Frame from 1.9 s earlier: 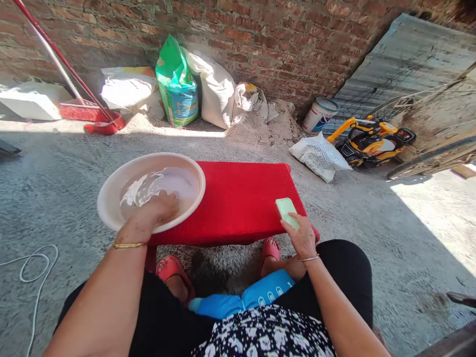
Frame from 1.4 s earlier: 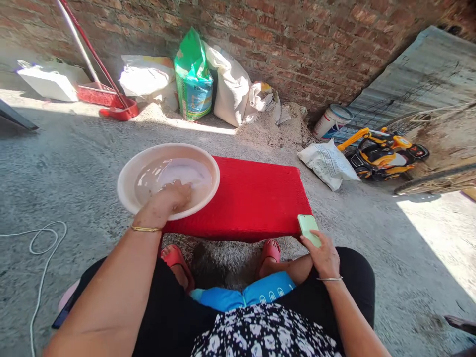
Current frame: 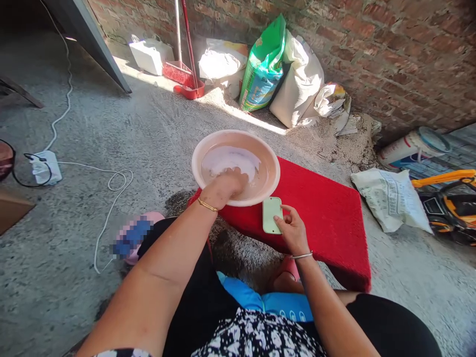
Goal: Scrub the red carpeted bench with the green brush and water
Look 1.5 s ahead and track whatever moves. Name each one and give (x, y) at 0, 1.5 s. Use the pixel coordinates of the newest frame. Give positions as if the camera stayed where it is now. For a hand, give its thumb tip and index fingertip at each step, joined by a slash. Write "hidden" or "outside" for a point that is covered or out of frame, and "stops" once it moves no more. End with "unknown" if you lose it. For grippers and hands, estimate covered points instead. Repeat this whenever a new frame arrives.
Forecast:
light green scrub brush: (272, 215) (274, 198)
right hand: (275, 216)/(278, 208) (276, 201)/(274, 197)

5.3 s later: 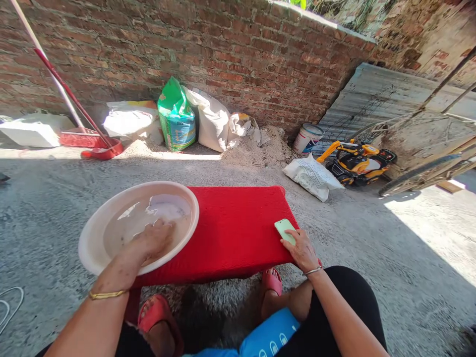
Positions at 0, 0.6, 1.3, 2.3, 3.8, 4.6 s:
light green scrub brush: (286, 232) (218, 229) (229, 223) (217, 222) (250, 211) (236, 203)
right hand: (284, 240)/(284, 233) (218, 242)/(218, 231) (226, 235)/(227, 225) (217, 234)/(218, 224) (247, 220)/(249, 213) (234, 214)/(235, 205)

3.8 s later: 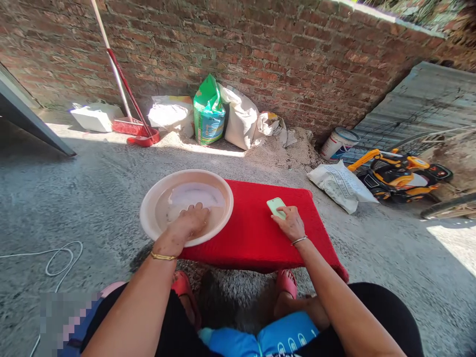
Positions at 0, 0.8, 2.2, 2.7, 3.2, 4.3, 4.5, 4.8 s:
light green scrub brush: (277, 208) (263, 199) (282, 184) (325, 216) (278, 214) (259, 196) (251, 207) (250, 214)
right hand: (273, 216)/(276, 210) (261, 209)/(262, 201) (280, 189)/(282, 186) (324, 211)/(322, 212) (278, 222)/(278, 214) (254, 204)/(257, 198) (247, 215)/(250, 209) (248, 225)/(249, 217)

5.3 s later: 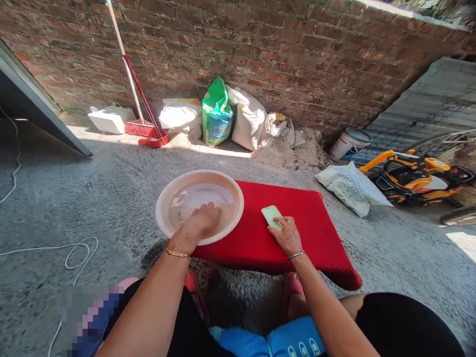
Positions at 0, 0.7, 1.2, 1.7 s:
light green scrub brush: (273, 217) (304, 225) (266, 221) (281, 226)
right hand: (271, 227)/(273, 220) (296, 231)/(300, 225) (265, 233)/(267, 225) (276, 235)/(279, 228)

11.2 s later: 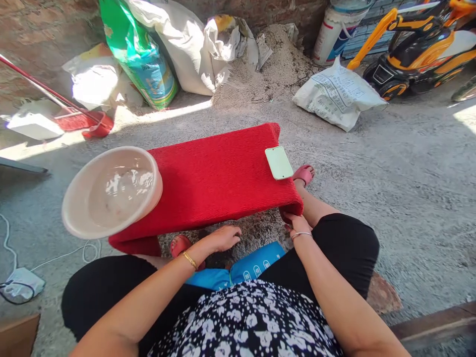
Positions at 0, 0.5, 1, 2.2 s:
left hand: (239, 239)/(243, 237) (273, 219)/(274, 217) (276, 226)/(279, 219) (248, 244)/(255, 242)
right hand: (283, 213)/(289, 209) (281, 221)/(284, 213) (268, 209)/(270, 204) (273, 204)/(280, 213)

